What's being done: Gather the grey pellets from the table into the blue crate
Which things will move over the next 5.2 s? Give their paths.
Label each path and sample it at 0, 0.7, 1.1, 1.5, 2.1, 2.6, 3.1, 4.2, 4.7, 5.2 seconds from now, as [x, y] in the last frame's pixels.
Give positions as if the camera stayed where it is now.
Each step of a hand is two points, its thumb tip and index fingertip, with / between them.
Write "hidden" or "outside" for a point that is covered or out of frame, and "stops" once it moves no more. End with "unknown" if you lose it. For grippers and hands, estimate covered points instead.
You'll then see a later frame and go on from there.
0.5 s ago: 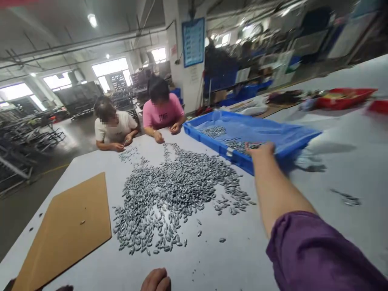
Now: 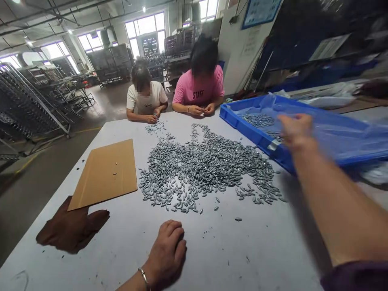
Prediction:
left hand: [181, 242]/[187, 235] [155, 240]/[161, 237] [148, 228]/[154, 228] [146, 227]/[152, 226] [134, 217]/[137, 215] [136, 216]/[139, 214] unknown
right hand: [262, 112]/[273, 116] [155, 179]/[156, 167] [173, 219]/[166, 200] [165, 214]/[166, 195] [163, 197]/[165, 182] [166, 246]/[164, 221] [185, 228]/[186, 209] [145, 191]/[146, 179] [161, 228]/[160, 209] [163, 205]/[164, 190]

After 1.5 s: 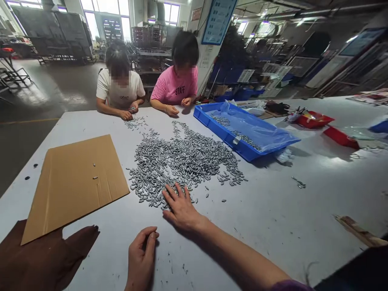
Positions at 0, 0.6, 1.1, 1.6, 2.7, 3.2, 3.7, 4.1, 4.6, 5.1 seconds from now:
left hand: [154, 234]/[156, 231] [135, 226]/[135, 223] [139, 225]/[138, 222] unknown
right hand: [165, 214]/[162, 194] [160, 196]/[159, 180] [176, 247]/[167, 221] [189, 222]/[184, 203] [139, 193]/[137, 180] [167, 230]/[160, 209] [164, 205]/[160, 188] [154, 235]/[147, 211] [191, 238]/[184, 221] [166, 242]/[161, 216]

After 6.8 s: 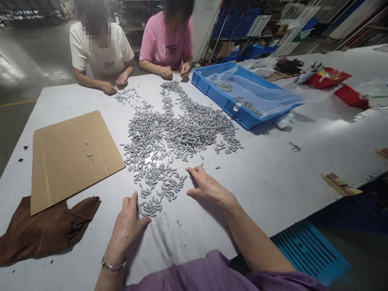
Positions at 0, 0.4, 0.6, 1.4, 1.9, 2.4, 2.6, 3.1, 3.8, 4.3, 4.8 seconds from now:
single grey pellet: hidden hidden hidden [160, 206] [140, 202] [103, 168] [88, 155] stops
handful of grey pellets: hidden hidden hidden hidden hidden [150, 205] [150, 205] [153, 203] [159, 193] [154, 193] [144, 204]
left hand: [146, 215]/[139, 194] [146, 215]/[138, 194] [146, 212]/[139, 194] [160, 209]/[160, 213] [136, 200]/[137, 205] unknown
right hand: [189, 191]/[186, 173] [179, 197]/[178, 196] [177, 199]/[177, 202] [166, 209]/[166, 212] [168, 209]/[165, 212] [186, 198]/[183, 199] [195, 188]/[191, 183] [187, 190]/[184, 178] [170, 199]/[162, 189] [157, 200]/[150, 193] [152, 193]/[145, 193]

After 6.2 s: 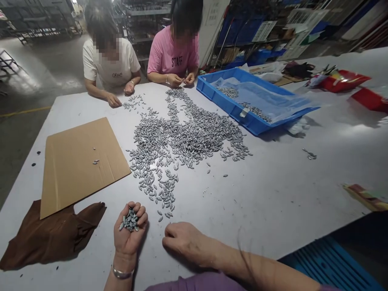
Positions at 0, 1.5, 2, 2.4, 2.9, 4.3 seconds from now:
handful of grey pellets: [130, 221] [129, 220] [131, 218] [131, 217] [140, 214] [149, 217]
handful of grey pellets: hidden [166, 198] [179, 186] [179, 188] [167, 204] hidden
left hand: [131, 206]/[129, 208] [129, 206]/[129, 208] [130, 205]/[129, 206] [130, 205]/[129, 205] [131, 207]/[134, 195] [120, 214]/[136, 197]
right hand: [170, 243]/[171, 245] [159, 186]/[162, 189] [180, 175]/[171, 170] [181, 174]/[169, 170] [167, 187]/[158, 183] [152, 199]/[148, 194]

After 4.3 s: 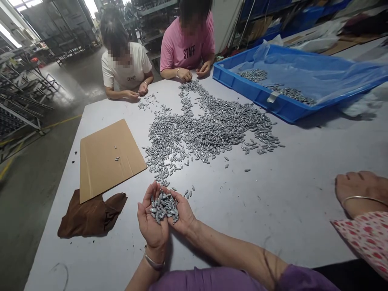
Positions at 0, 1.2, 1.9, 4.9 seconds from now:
handful of grey pellets: [163, 207] [178, 187] [178, 193] hidden
left hand: [137, 202]/[151, 188] [137, 199]/[144, 192] [179, 197]/[178, 196] [158, 201]/[157, 198]
right hand: [166, 191]/[162, 186] [178, 176]/[176, 173] [175, 181]/[172, 179] unknown

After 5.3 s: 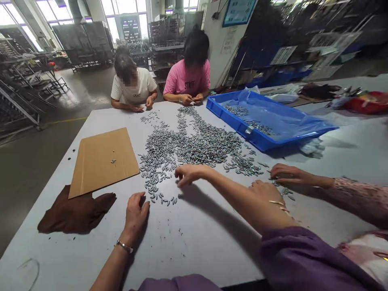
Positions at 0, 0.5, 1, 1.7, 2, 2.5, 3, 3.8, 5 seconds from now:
small handful of grey pellets: [166, 200] [160, 194] [153, 196] [138, 204] [139, 202] [137, 201] stops
left hand: [147, 202]/[146, 194] [156, 201]/[157, 196] [153, 184]/[154, 193] [129, 193]/[138, 185] [127, 192]/[140, 186] [129, 192]/[138, 185] stops
right hand: [176, 171]/[182, 168] [164, 203]/[163, 196] [156, 201]/[151, 198] [149, 172]/[147, 164] [165, 192]/[158, 185] [177, 180]/[173, 173] [161, 189]/[156, 180] [173, 208]/[168, 195] [171, 206]/[169, 190]

